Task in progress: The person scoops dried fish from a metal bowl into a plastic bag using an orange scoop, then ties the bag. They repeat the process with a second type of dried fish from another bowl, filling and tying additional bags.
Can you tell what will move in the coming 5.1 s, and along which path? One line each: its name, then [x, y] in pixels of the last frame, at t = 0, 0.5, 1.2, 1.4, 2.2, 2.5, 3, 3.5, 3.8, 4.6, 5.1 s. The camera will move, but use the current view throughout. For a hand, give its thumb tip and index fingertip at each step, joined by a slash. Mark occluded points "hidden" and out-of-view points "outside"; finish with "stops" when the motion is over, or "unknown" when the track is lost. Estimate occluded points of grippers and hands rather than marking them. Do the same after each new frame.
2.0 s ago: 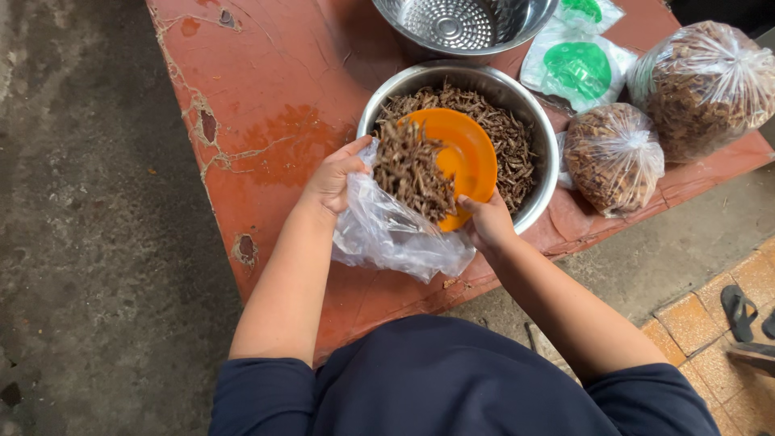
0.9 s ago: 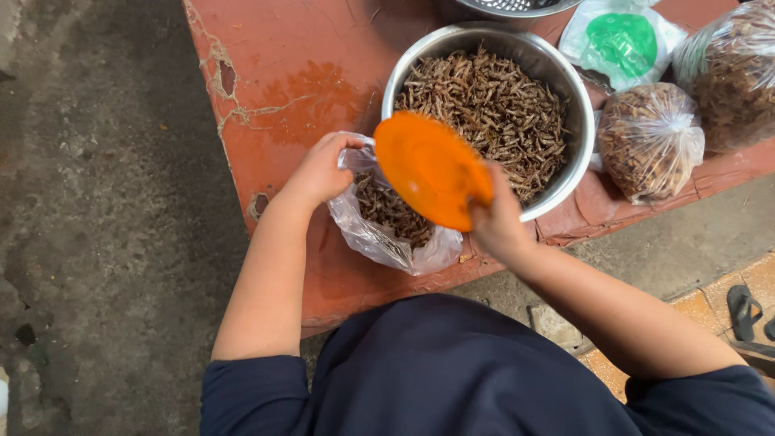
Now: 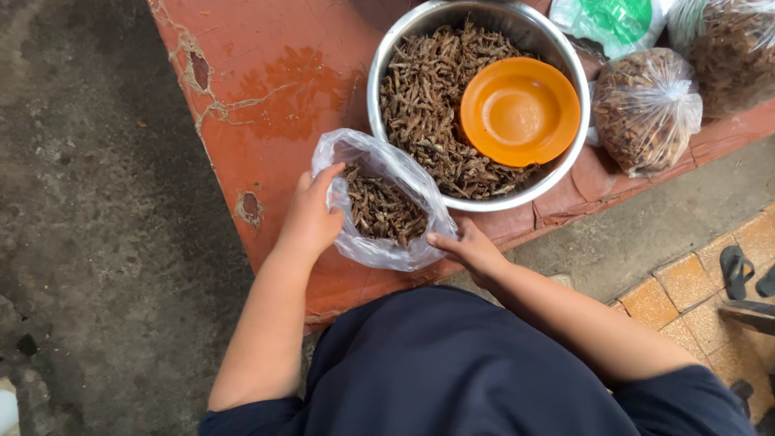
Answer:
orange plastic scoop: [519, 111] [519, 111] [519, 111] [519, 111] [519, 111] [519, 111] [519, 111] [509, 112] [507, 94] [484, 28] [504, 94]
clear plastic bag: [383, 203] [399, 207] [417, 230] [413, 227] [417, 220] [416, 222] [425, 220] [428, 228] [422, 232] stops
left hand: [337, 210]/[342, 164] [320, 185]/[326, 161] [345, 169]/[357, 180] [357, 206]/[318, 184] [332, 195]/[346, 191] [381, 217]/[364, 199] [370, 207]/[372, 185] [410, 207]/[405, 192] [381, 172]/[378, 164] [375, 151]/[370, 146] [376, 150]/[371, 146]
right hand: [434, 233]/[438, 223] [479, 215]/[463, 202] [499, 215]/[476, 218] [496, 234]/[486, 226] [501, 225]/[486, 223] [486, 233]/[491, 216] [554, 143]/[566, 128] [543, 114]/[567, 96] [531, 97]/[543, 72] [502, 55]/[486, 23] [515, 136]/[478, 104]

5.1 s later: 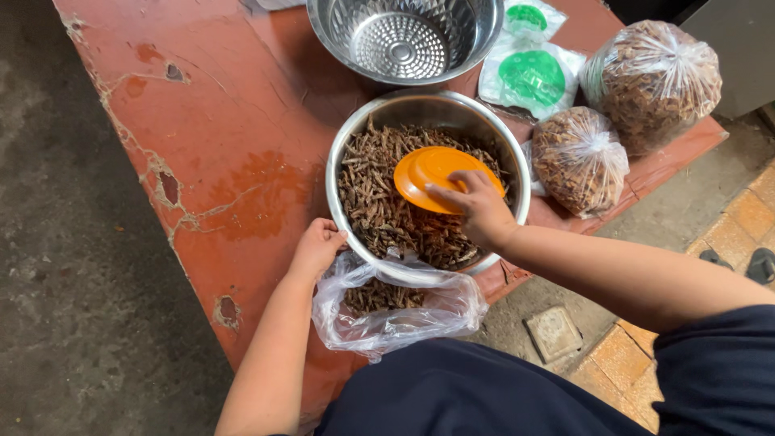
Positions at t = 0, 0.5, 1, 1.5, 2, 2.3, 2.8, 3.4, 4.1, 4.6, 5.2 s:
orange plastic scoop: [446, 179] [481, 117] [496, 134] [484, 147] [473, 152] [475, 153] [480, 154] [488, 155] [493, 158] [481, 158] [450, 170]
clear plastic bag: [397, 304] [397, 304] [397, 304] [397, 304] [397, 304] [397, 304] [397, 304] [397, 304] [397, 304] [396, 292] [394, 287]
left hand: [345, 232]/[340, 228] [348, 229]/[342, 225] [351, 229]/[344, 225] [351, 233]/[345, 228] [351, 232]/[346, 228] [350, 229]/[345, 224] [348, 225]/[342, 221] [342, 224]/[337, 219] [340, 311]/[309, 295] [353, 321]/[333, 283] [348, 301]/[317, 239]
right hand: [466, 208]/[427, 187] [506, 136]/[488, 97] [520, 113]/[518, 104] [513, 131]/[510, 129] [496, 143]/[496, 143] [498, 145]/[497, 143] [506, 146]/[503, 145] [516, 147]/[510, 147] [527, 146]/[520, 146] [523, 151]/[517, 148] [496, 162]/[489, 160]

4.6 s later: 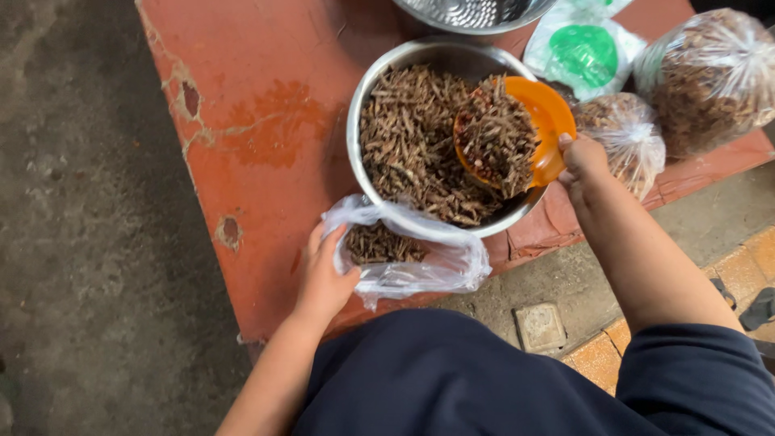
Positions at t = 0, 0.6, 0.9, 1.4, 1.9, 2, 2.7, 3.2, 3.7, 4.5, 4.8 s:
orange plastic scoop: [518, 133] [485, 138] [446, 150] [421, 181] [422, 192] [419, 196] [387, 214] [376, 223] [480, 94] [447, 128] [458, 74]
clear plastic bag: [403, 252] [401, 247] [401, 244] [402, 253] [391, 254] [392, 255] [388, 254] [381, 250] [377, 245] [380, 251] [381, 251]
left hand: [356, 270]/[343, 227] [355, 248]/[336, 180] [356, 240]/[338, 177] [359, 235]/[335, 175] [347, 219]/[331, 173] [344, 217]/[330, 171] [334, 232]/[324, 173] [327, 235]/[319, 179] [325, 223]/[324, 184] [335, 216]/[331, 204] [340, 219]/[334, 218]
right hand: [564, 135]/[558, 131] [533, 140]/[526, 138] [497, 149]/[487, 146] [467, 174]/[457, 171] [464, 182]/[455, 178] [461, 184]/[451, 181] [421, 197]/[414, 185] [417, 222]/[397, 200] [507, 94]/[497, 61] [462, 163]/[420, 159] [494, 99]/[458, 82]

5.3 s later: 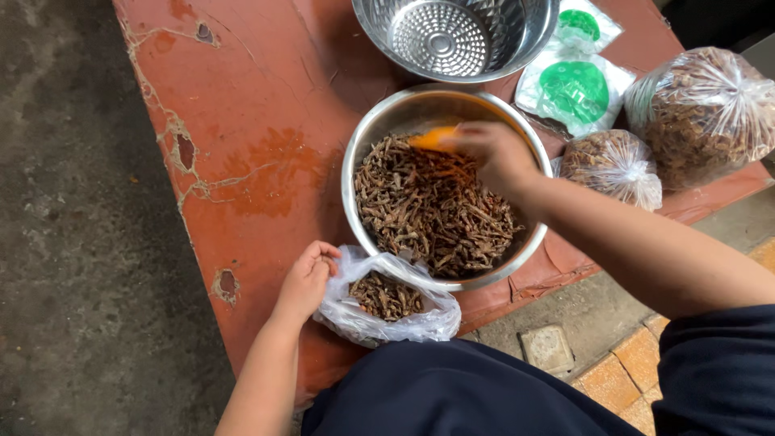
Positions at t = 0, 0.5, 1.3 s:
orange plastic scoop: [441, 139] [483, 116] [467, 151]
left hand: [329, 263]/[339, 259] [371, 257]/[357, 243] [374, 261]/[365, 253]
right hand: [482, 157]/[445, 139] [509, 97]/[501, 80] [501, 137]/[498, 131]

